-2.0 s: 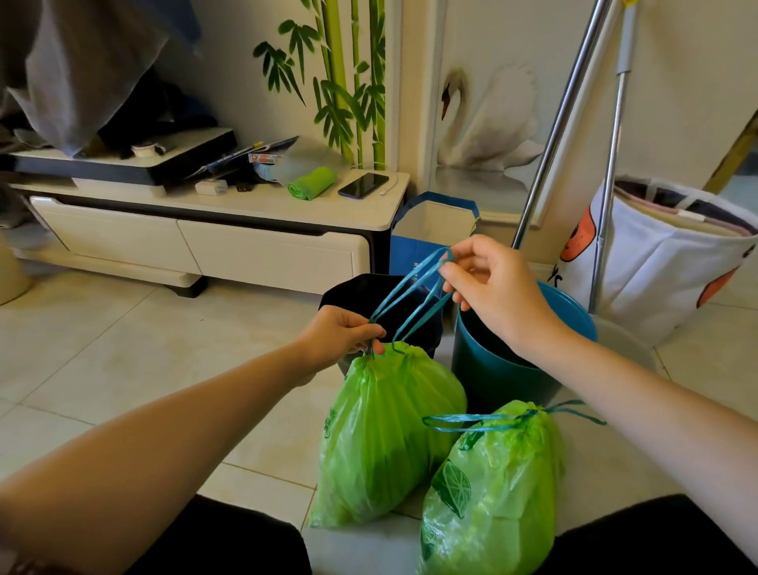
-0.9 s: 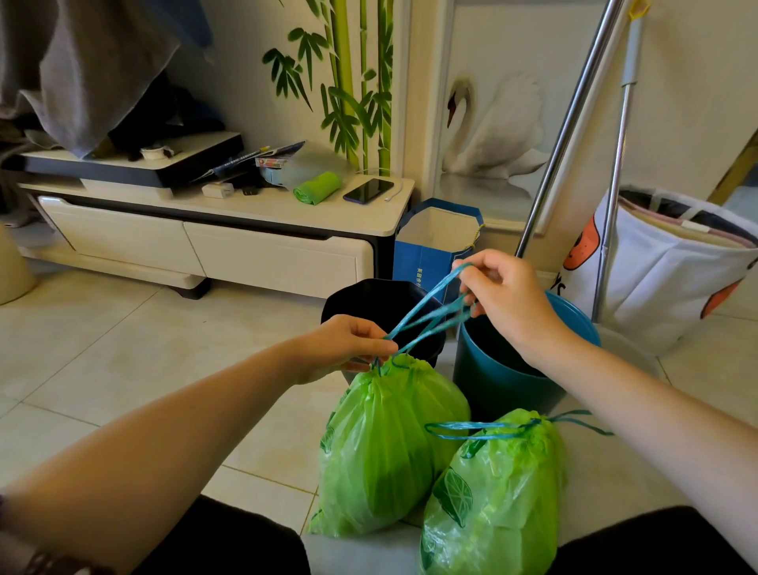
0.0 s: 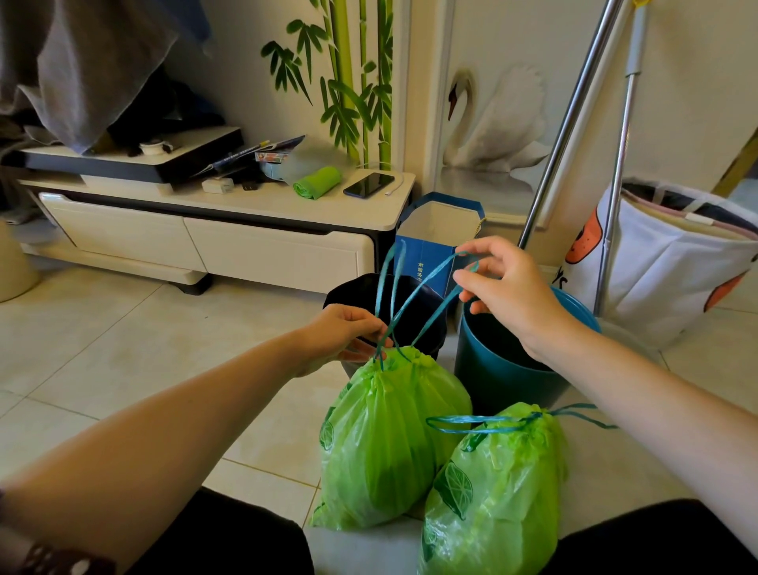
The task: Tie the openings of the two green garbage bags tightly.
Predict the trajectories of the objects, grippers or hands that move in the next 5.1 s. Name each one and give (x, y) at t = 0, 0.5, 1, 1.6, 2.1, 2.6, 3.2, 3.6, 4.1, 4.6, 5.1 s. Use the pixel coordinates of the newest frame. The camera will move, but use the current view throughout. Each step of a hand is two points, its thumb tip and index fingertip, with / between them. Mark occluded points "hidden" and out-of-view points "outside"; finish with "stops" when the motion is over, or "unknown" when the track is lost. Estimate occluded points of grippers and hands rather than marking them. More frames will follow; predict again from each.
left hand: (381, 323)/(390, 338) (395, 326)/(395, 344) (402, 339)/(417, 354) (397, 324)/(409, 349) (399, 336)/(407, 357) (411, 346)/(419, 368) (361, 380)/(388, 364) (374, 336)/(381, 346) (388, 364)/(388, 370) (407, 357)/(398, 384) (388, 333)/(391, 354)
right hand: (459, 269)/(455, 253) (457, 261)/(445, 264) (416, 288)/(418, 293) (427, 290)/(454, 275) (404, 311)/(400, 326) (418, 329)/(420, 325) (413, 342)/(413, 346) (430, 336)/(443, 347) (435, 288)/(430, 310) (423, 327)/(423, 332) (439, 321)/(432, 349)

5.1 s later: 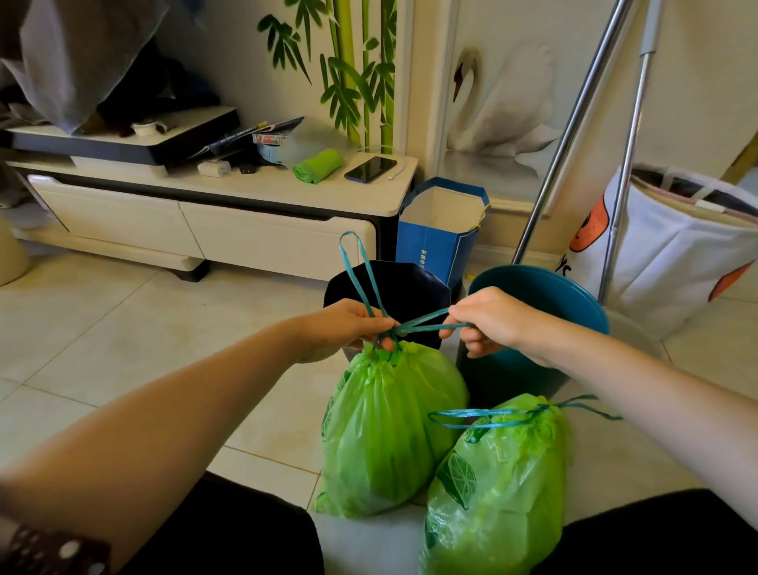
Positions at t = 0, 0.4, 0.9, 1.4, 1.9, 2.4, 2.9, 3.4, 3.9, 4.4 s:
left hand: (394, 322)/(398, 343) (391, 316)/(398, 335) (381, 341)/(380, 355) (374, 350)/(374, 358) (372, 351)/(375, 342) (388, 336)/(386, 330) (385, 337)/(383, 332) (371, 338)/(373, 334) (340, 312)/(303, 316) (313, 313)/(286, 310)
right hand: (448, 309)/(440, 338) (436, 292)/(419, 346) (399, 339)/(382, 351) (383, 337)/(372, 362) (377, 359)/(377, 365) (391, 345)/(382, 343) (401, 319)/(396, 320) (437, 293)/(438, 301) (468, 288)/(479, 295) (481, 308)/(480, 312)

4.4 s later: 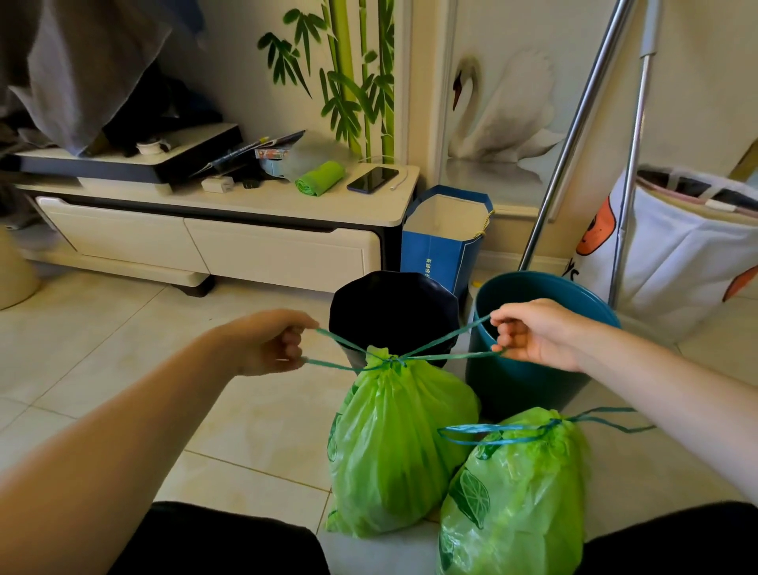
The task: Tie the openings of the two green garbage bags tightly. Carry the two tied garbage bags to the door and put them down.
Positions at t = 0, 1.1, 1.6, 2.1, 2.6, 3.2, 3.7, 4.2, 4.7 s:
green garbage bag: (393, 442) (409, 453) (413, 453) (412, 454) (413, 454) (411, 436) (431, 395) (474, 347) (631, 273)
green garbage bag: (513, 496) (513, 496) (513, 496) (521, 510) (517, 521) (521, 503) (523, 450) (553, 452) (730, 421)
left hand: (319, 328)/(292, 327) (451, 272)/(465, 282) (440, 277)/(448, 274) (437, 276)/(445, 272) (437, 277)/(445, 273) (438, 258)/(445, 260) (480, 275)/(484, 292) (520, 310)/(519, 326) (603, 297)/(619, 279)
right hand: (490, 319)/(490, 323) (460, 298)/(447, 271) (613, 419)/(586, 412) (625, 404)/(643, 413) (517, 416)/(507, 397) (505, 340)/(517, 353) (499, 289)/(503, 294) (582, 321)/(593, 320) outside

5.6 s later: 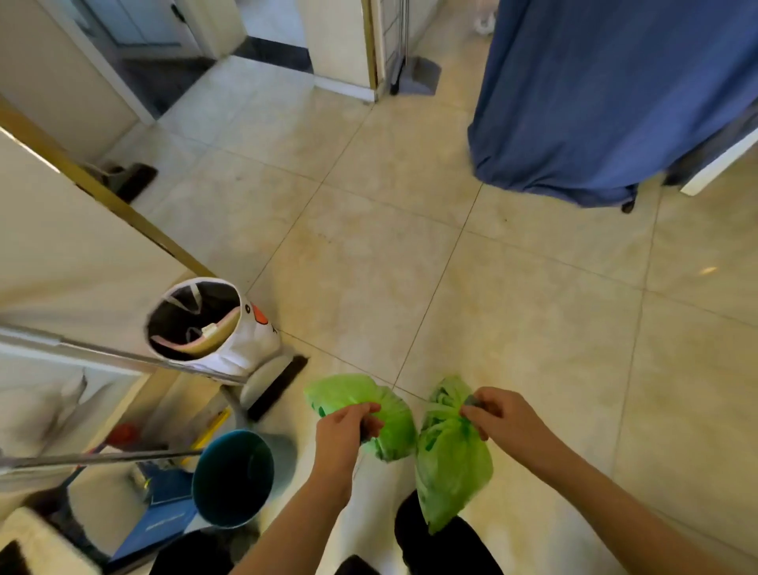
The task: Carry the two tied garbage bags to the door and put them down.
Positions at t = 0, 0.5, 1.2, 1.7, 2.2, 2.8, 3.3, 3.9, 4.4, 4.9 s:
green garbage bag: (365, 407) (477, 263) outside outside outside outside outside outside hidden hidden
green garbage bag: (451, 454) (523, 378) (710, 349) outside outside outside outside outside outside outside
left hand: (367, 411)/(382, 413) (478, 273)/(495, 274) outside outside outside outside outside outside unknown
right hand: (464, 409)/(469, 422) (615, 308)/(594, 315) outside outside outside outside outside unknown

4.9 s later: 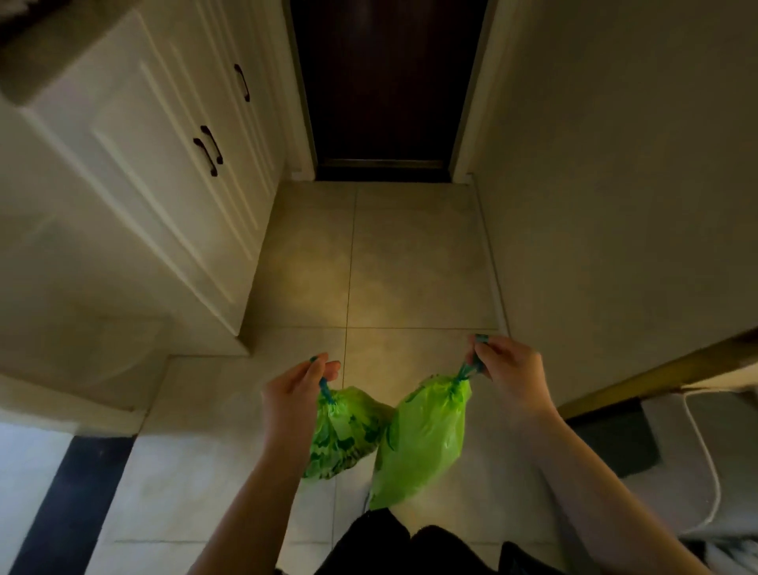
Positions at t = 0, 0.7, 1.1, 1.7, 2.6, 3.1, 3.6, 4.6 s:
green garbage bag: (346, 429) (361, 179) (351, 120) (346, 68) (325, 62) (318, 72) (322, 90) (305, 121)
green garbage bag: (420, 439) (411, 201) (395, 127) (381, 71) (356, 47) (343, 60) (342, 76) (320, 115)
left hand: (322, 360)/(334, 359) (337, 150)/(343, 142) (332, 96)/(336, 91) (329, 53)/(332, 50) (318, 57)/(315, 64) (317, 73)/(316, 80) (316, 91)/(315, 96) (282, 113)/(282, 117)
right hand: (474, 344)/(468, 354) (446, 150)/(440, 145) (424, 85)/(420, 85) (405, 42)/(400, 39) (368, 31)/(367, 32) (353, 46)/(352, 47) (346, 65)/(343, 64) (307, 92)/(303, 88)

